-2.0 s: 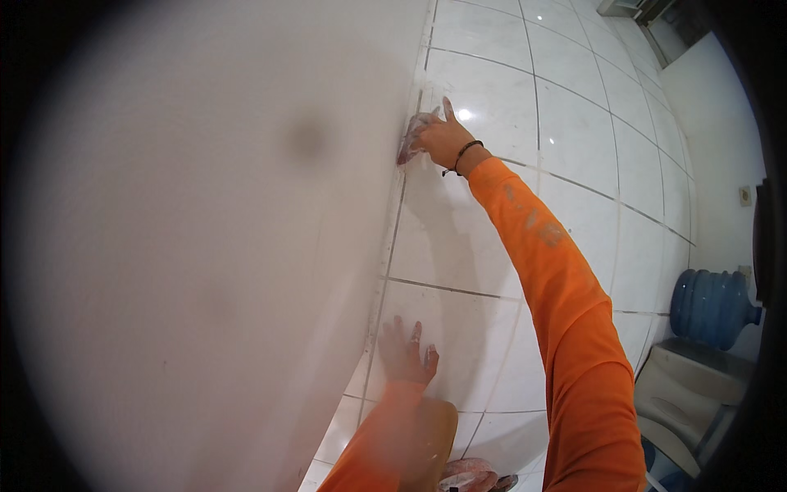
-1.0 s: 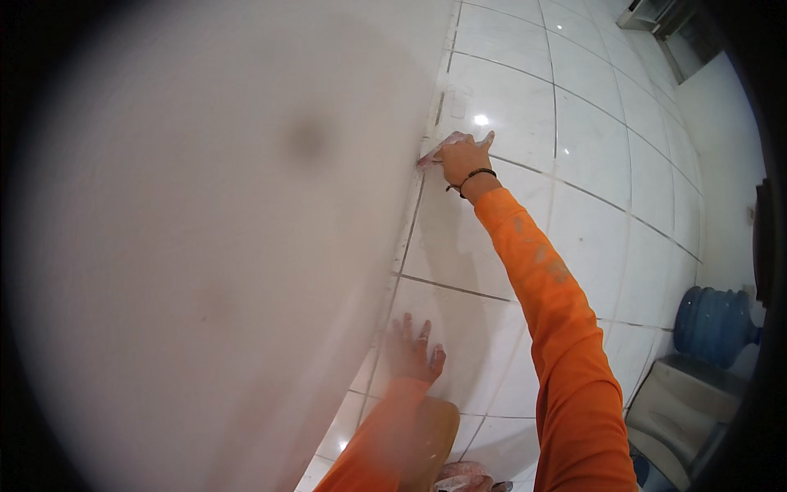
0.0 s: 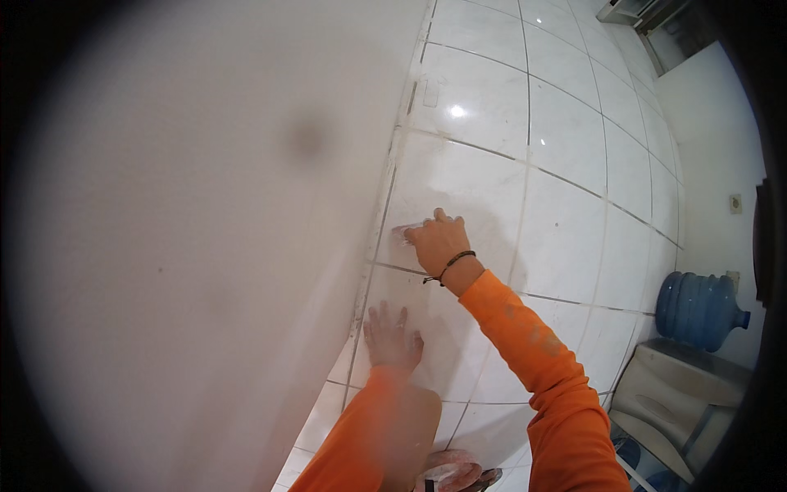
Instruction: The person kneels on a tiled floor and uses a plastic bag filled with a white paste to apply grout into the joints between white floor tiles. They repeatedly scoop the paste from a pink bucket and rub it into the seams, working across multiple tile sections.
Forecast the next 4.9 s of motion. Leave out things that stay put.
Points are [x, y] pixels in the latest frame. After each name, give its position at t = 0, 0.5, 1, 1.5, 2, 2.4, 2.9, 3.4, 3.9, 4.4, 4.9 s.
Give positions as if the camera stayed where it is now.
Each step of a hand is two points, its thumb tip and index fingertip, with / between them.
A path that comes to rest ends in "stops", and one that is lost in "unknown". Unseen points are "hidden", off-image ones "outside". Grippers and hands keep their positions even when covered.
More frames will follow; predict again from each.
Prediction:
red plastic grout spreader: [409, 231] [406, 173] [421, 159] [385, 203] [399, 218] [425, 240] [387, 197] [402, 265] [416, 264] [384, 212] [380, 304]
right hand: [424, 240]/[410, 237] [429, 193]/[413, 193] [443, 180]/[424, 173] [405, 213]/[388, 207] [420, 240]/[406, 239] [446, 253]/[431, 254] [397, 214]/[393, 204] [416, 289]/[408, 287] [433, 279]/[420, 278] [394, 226]/[390, 223] [391, 318]/[380, 312]

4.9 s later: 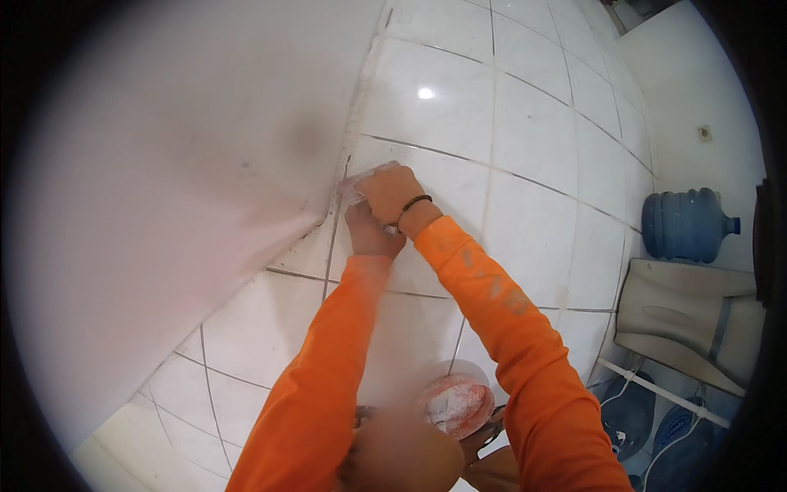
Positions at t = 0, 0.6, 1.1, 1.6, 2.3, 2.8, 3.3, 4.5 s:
red plastic grout spreader: [363, 182] [359, 164] [382, 132] [348, 188] [355, 208] [384, 183] [349, 198] [398, 208]
left hand: [405, 216]/[391, 201] [367, 302]/[363, 292] [372, 303]/[366, 291] [368, 305]/[364, 294] [381, 363]/[378, 357] stops
right hand: [375, 195]/[363, 193] [388, 173]/[370, 173] [407, 151]/[386, 140] [366, 205]/[351, 193] [380, 224]/[361, 226] [412, 202]/[381, 189] [364, 220]/[352, 205] [422, 219]/[396, 214]

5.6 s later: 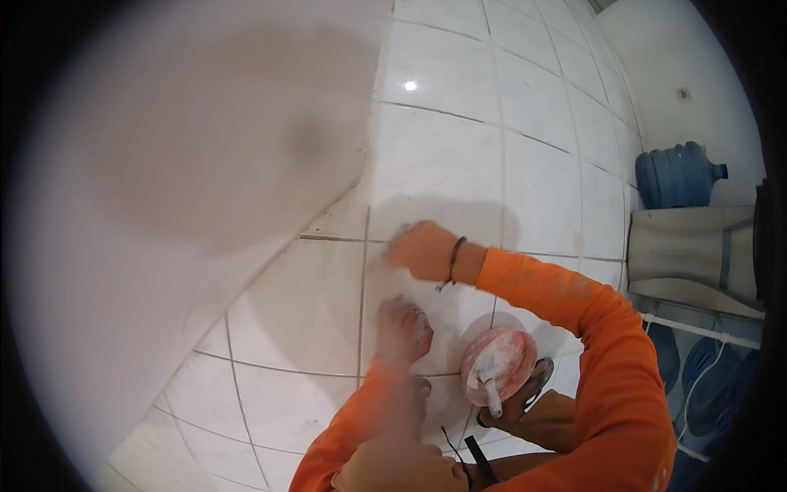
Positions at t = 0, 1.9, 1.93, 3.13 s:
red plastic grout spreader: [393, 250] [407, 240] [401, 219] [373, 270]
left hand: [424, 324]/[421, 314] [424, 321]/[418, 312] [421, 321]/[415, 313] [262, 371]/[244, 379]
right hand: [405, 257]/[385, 254] [438, 243]/[416, 239] [436, 233]/[412, 226] [381, 291]/[358, 278]

